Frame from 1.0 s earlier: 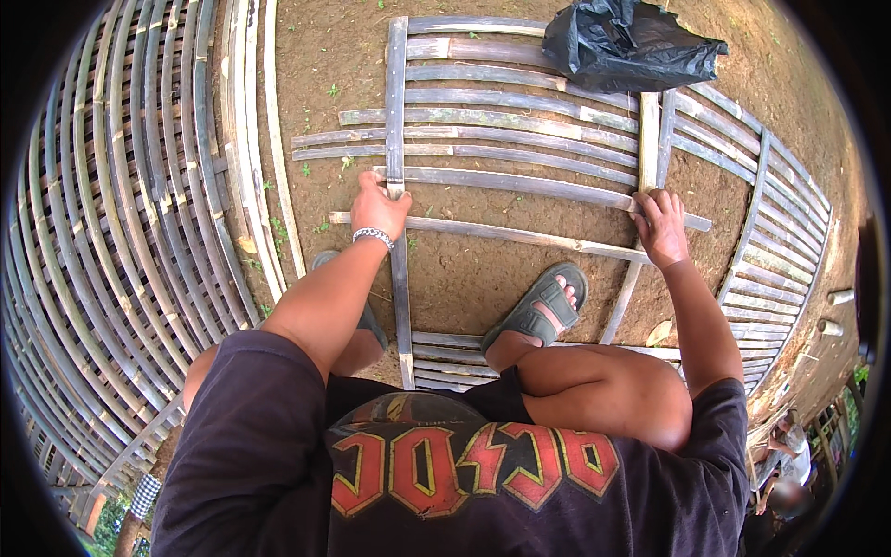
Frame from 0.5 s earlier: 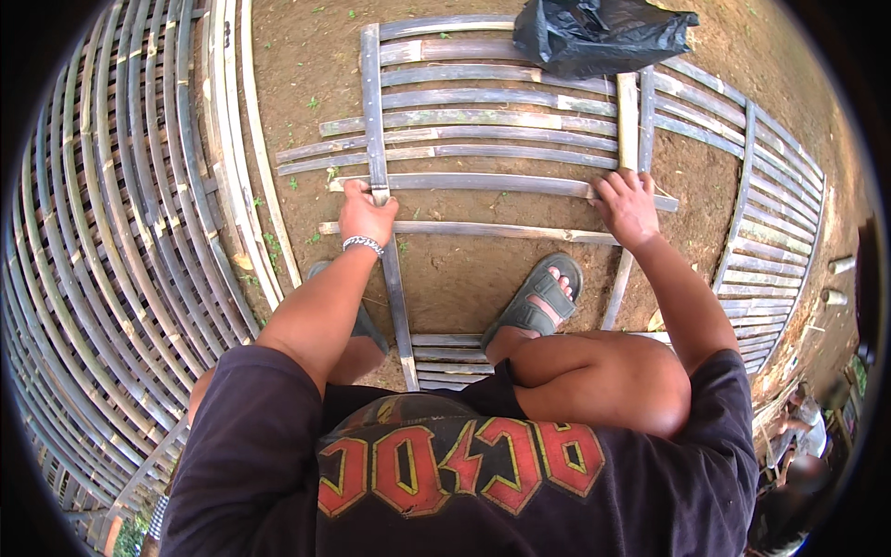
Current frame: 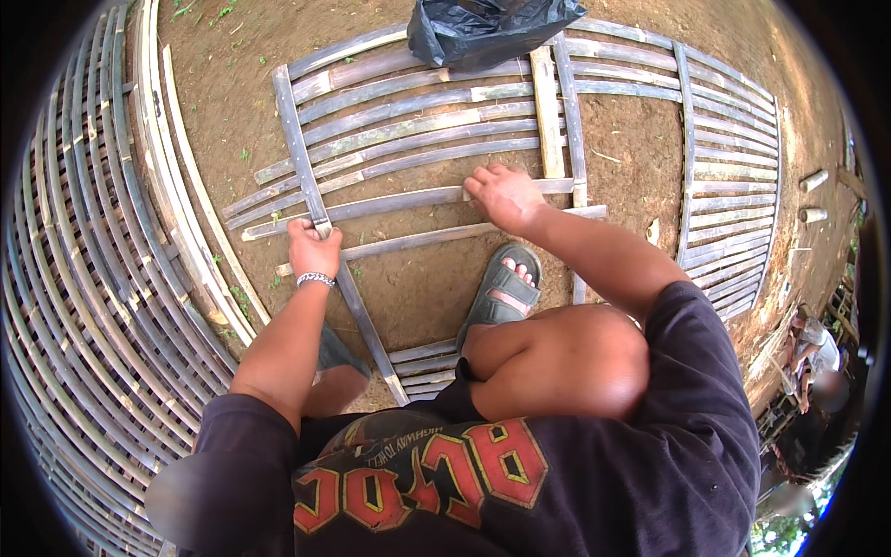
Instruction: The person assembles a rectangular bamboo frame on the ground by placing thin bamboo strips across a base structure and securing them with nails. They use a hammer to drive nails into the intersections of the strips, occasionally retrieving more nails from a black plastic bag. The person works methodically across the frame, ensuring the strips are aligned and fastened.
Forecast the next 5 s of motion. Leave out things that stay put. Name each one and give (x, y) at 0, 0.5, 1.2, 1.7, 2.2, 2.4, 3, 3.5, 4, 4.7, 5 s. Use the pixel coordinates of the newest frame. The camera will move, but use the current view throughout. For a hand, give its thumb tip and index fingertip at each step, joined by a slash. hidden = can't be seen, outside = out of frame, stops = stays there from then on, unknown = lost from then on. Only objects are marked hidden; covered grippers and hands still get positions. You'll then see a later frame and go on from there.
wide grey bamboo strip: (411, 199) (411, 185) stops
thin pale bamboo strip: (445, 234) (445, 234) (445, 234) (445, 235) (548, 201) (531, 199) (480, 203) (440, 204) (443, 202) (417, 208) (418, 208)
left hand: (335, 230)/(307, 226) (336, 230)/(304, 222) (338, 231)/(300, 214) (321, 270)/(314, 253) (349, 258)/(332, 232) (326, 255)/(307, 233) (352, 255)/(318, 239) (347, 254)/(312, 234) (313, 242)/(303, 230) (305, 253)/(294, 239) (309, 248)/(301, 239)
right hand: (485, 199)/(476, 188) (484, 182)/(478, 170) (503, 183)/(486, 162) (527, 235)/(513, 218) (631, 210)/(624, 198) (619, 205)/(611, 192) (575, 199)/(563, 187) (529, 203)/(514, 189) (525, 203)/(505, 189) (487, 204)/(465, 190) (498, 205)/(474, 189)

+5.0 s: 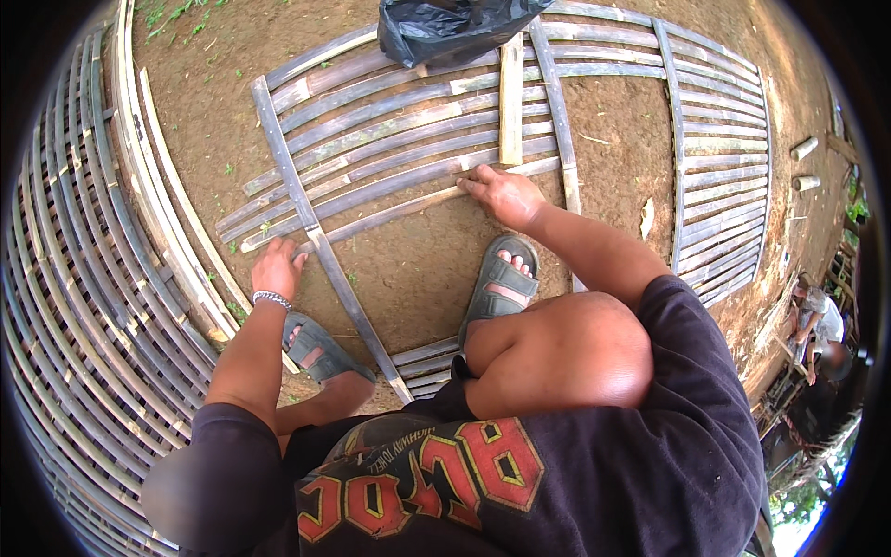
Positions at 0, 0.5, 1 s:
left hand: (302, 257)/(293, 249) (304, 241)/(288, 218) (295, 239)/(287, 222)
right hand: (489, 198)/(463, 183) (554, 174)/(559, 154) (556, 165)/(554, 143)

